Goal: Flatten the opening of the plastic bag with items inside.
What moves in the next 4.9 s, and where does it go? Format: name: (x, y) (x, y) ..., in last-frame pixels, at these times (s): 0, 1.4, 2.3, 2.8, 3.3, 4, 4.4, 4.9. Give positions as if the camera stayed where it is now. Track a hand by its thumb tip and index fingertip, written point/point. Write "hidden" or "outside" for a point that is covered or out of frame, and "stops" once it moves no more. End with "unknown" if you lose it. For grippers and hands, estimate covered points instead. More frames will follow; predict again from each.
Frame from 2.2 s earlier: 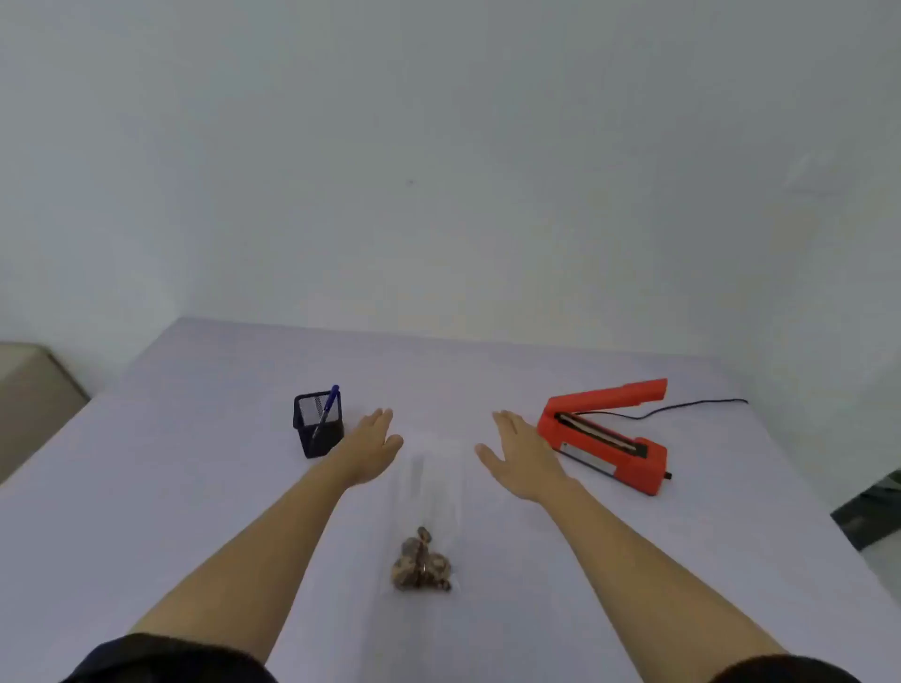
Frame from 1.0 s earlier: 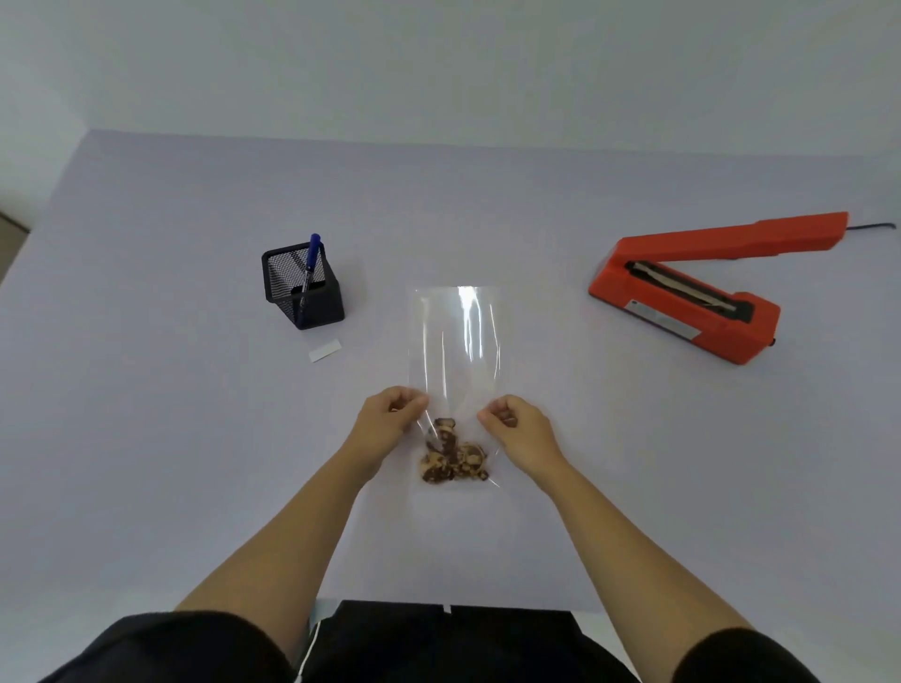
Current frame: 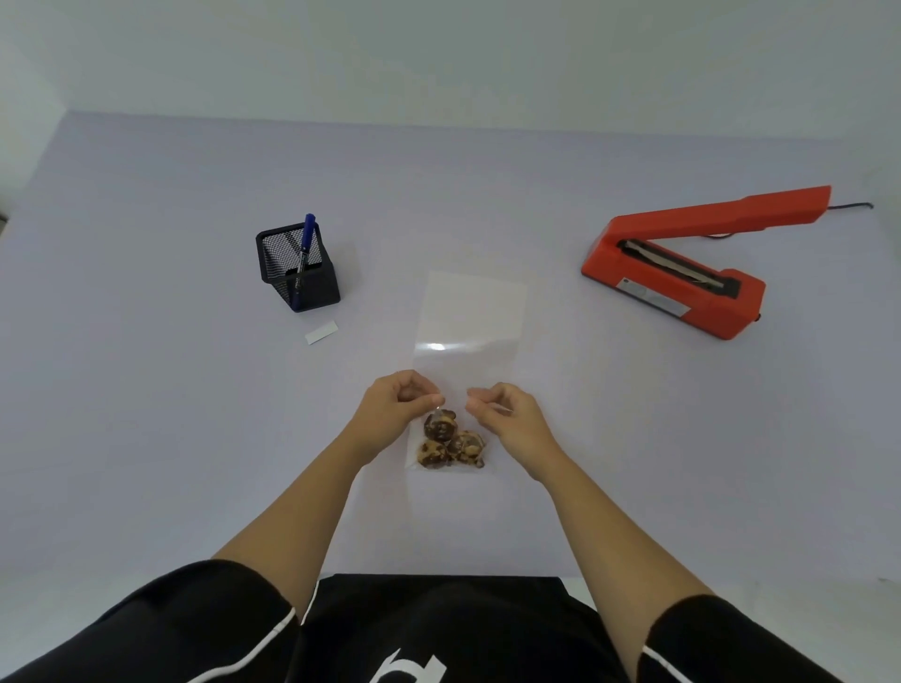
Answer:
clear plastic bag of dried mushrooms: (456, 401) (448, 420) (444, 432) (445, 437) (441, 434) (439, 427) stops
left hand: (443, 399)/(438, 399) (427, 423)/(430, 417) (417, 421)/(408, 405) (435, 419)/(427, 421) (407, 418)/(418, 415) (420, 418)/(420, 354) (423, 419)/(432, 354) (419, 419)/(424, 324)
right hand: (466, 403)/(477, 407) (466, 427)/(468, 402) (469, 428)/(488, 389) (458, 425)/(460, 417) (466, 426)/(457, 410) (455, 428)/(469, 366) (456, 427)/(455, 363) (458, 426)/(462, 325)

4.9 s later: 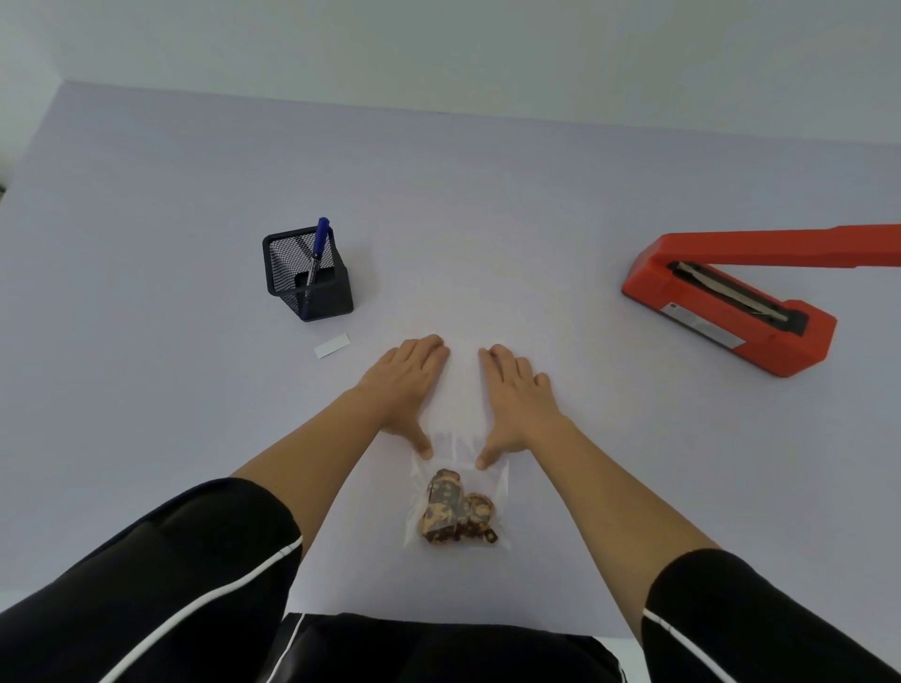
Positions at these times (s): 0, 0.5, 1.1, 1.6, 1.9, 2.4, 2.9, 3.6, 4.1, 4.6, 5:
left hand: (435, 448)/(445, 341) (423, 451)/(447, 449) (432, 448)/(448, 396) (432, 447)/(444, 385) (429, 443)/(453, 405) (434, 446)/(449, 348) (435, 441)/(449, 348) (433, 442)/(443, 339) (434, 444)/(436, 345) (429, 435)/(445, 388) (424, 438)/(446, 381)
right hand: (477, 459)/(486, 344) (482, 462)/(476, 439) (476, 456)/(476, 395) (477, 458)/(484, 381) (479, 456)/(464, 404) (473, 458)/(472, 354) (473, 453)/(476, 349) (474, 453)/(475, 344) (474, 457)/(493, 354) (484, 451)/(476, 384) (485, 458)/(482, 390)

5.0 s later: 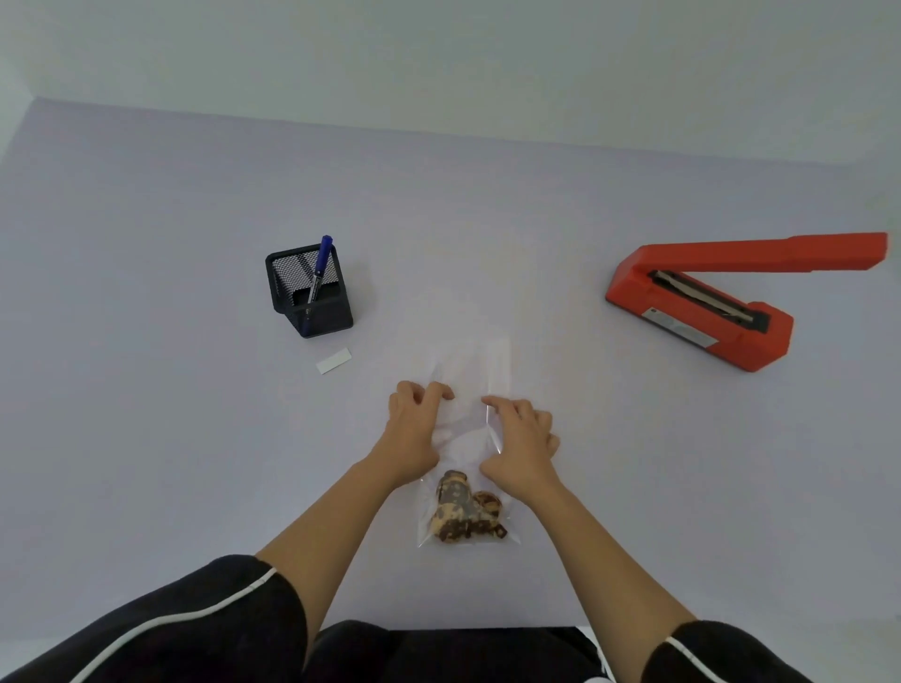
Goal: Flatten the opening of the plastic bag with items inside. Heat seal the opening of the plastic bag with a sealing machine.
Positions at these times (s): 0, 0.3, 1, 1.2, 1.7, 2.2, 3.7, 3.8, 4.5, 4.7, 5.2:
clear plastic bag of dried mushrooms: (467, 463) (468, 466) (580, 437) (642, 429) (698, 395) (692, 382) (679, 389) stops
red heat sealer: (701, 310) (701, 310) (701, 310) (701, 310) (701, 310) (701, 310) (699, 307) (694, 307) (682, 306) stops
left hand: (431, 448)/(449, 391) (434, 454)/(442, 400) (567, 388)/(564, 390) (627, 376)/(625, 382) (674, 340)/(675, 356) (668, 328)/(671, 344) (661, 331)/(663, 348) stops
right hand: (492, 463)/(484, 398) (483, 428)/(488, 395) (619, 418)/(630, 397) (682, 412)/(693, 392) (745, 381)/(748, 363) (739, 367)/(739, 351) (804, 291)/(786, 274) (795, 294)/(782, 276) (777, 305)/(767, 287) stops

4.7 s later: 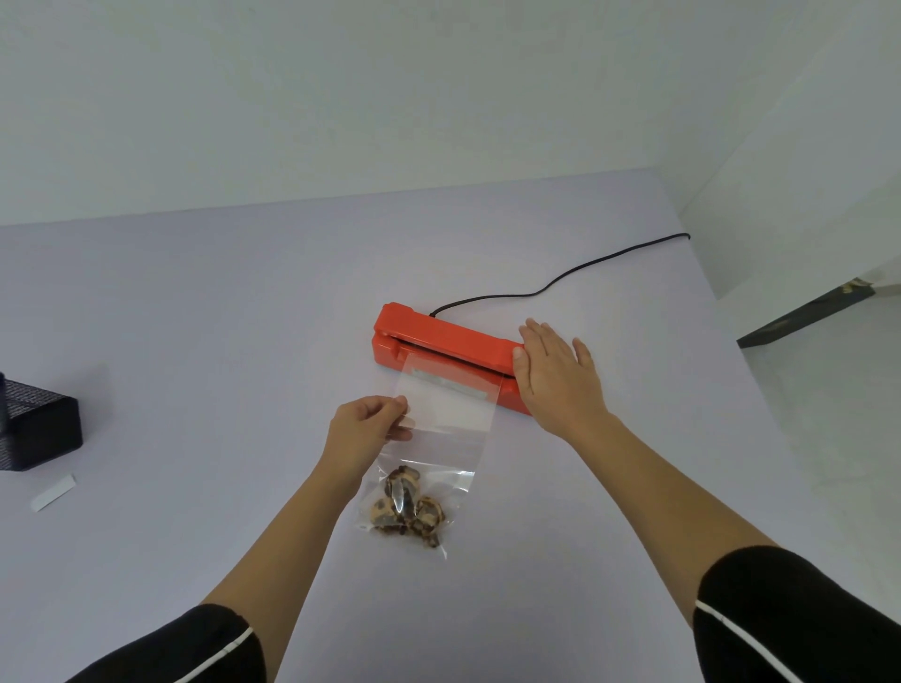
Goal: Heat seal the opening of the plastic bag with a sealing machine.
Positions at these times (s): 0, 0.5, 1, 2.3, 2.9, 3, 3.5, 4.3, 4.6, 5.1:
clear plastic bag of dried mushrooms: (428, 459) (426, 461) (426, 463) (424, 462) (424, 458) (423, 456) (437, 448) stops
left hand: (402, 400)/(409, 413) (400, 400)/(407, 413) (399, 400)/(407, 411) (399, 398)/(406, 410) (405, 380)/(408, 387) (411, 360)/(413, 369) (412, 343)/(417, 355) (410, 337)/(410, 347) (409, 334)/(407, 342) (418, 340)/(420, 350)
right hand: (522, 349)/(526, 325) (519, 349)/(523, 325) (519, 350)/(523, 325) (462, 294)/(483, 234) (552, 339)/(540, 285) (549, 394)/(542, 332) (511, 405)/(543, 337) stops

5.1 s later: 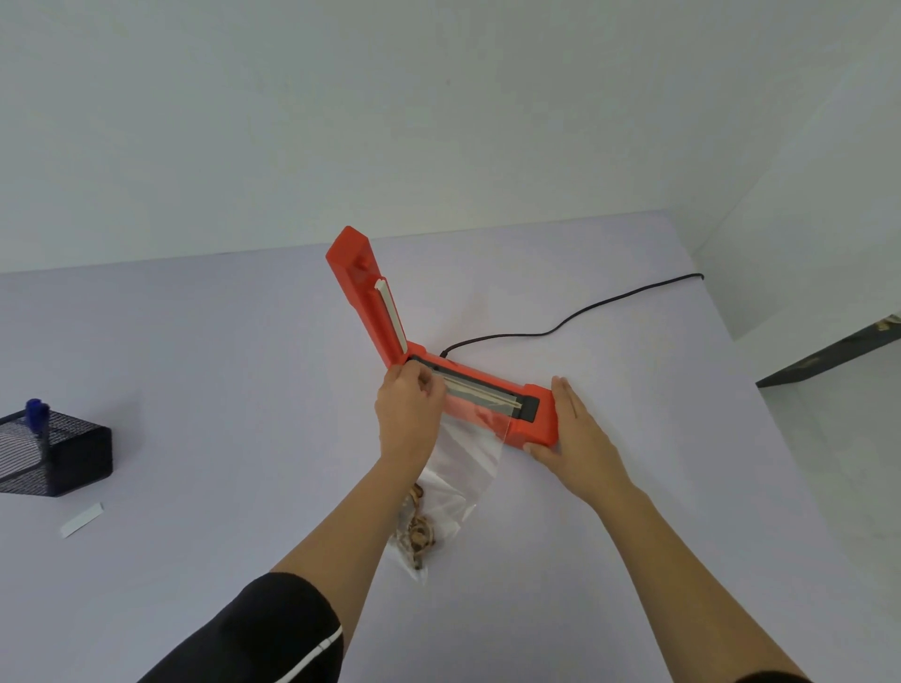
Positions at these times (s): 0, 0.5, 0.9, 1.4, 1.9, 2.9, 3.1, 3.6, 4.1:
left hand: (429, 378)/(431, 388) (424, 379)/(426, 381) (424, 386)/(422, 364) (420, 386)/(422, 363) (420, 388)/(421, 365) (420, 385)/(419, 364) (419, 388)/(419, 366) (437, 375)/(442, 379) (439, 381)/(441, 398)
right hand: (523, 441)/(558, 374) (525, 448)/(553, 379) (522, 384)/(524, 351) (473, 365)/(465, 360) (432, 365)/(425, 359) (439, 370)/(436, 372) (479, 363)/(465, 340) (513, 456)/(544, 376) (516, 442)/(545, 377)

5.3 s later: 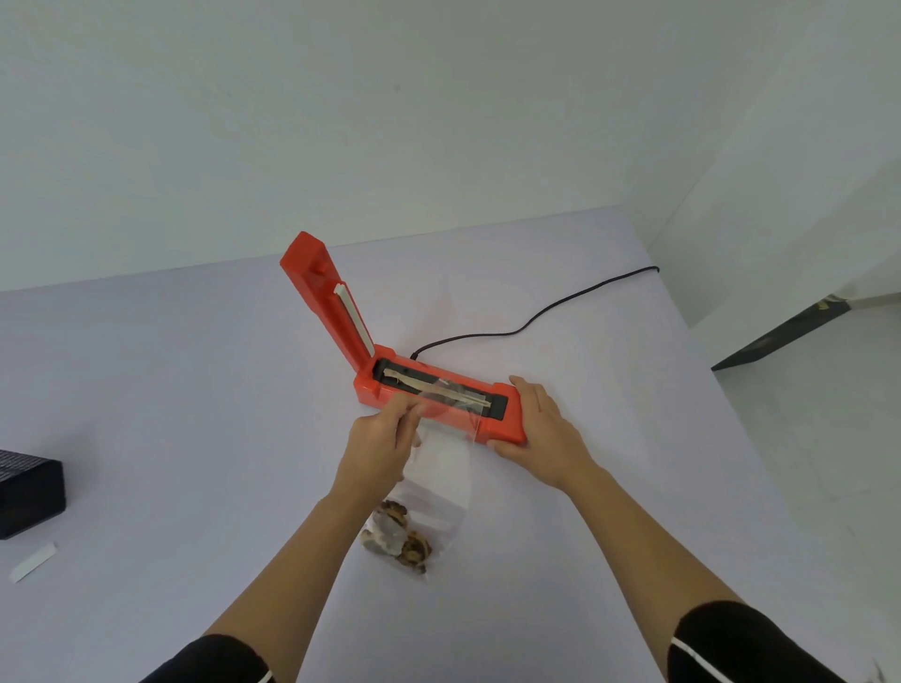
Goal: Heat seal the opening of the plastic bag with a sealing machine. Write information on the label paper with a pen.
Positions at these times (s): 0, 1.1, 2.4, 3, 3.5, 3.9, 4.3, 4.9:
clear plastic bag of dried mushrooms: (425, 490) (376, 509) (235, 645) stops
blue marker pen: outside outside outside outside outside outside outside (5, 444)
left hand: (416, 407)/(420, 409) (325, 414)/(341, 435) (109, 484)/(93, 454) outside outside outside outside outside
right hand: (487, 441)/(512, 376) (464, 526)/(429, 442) (233, 562)/(264, 514) outside outside outside outside outside

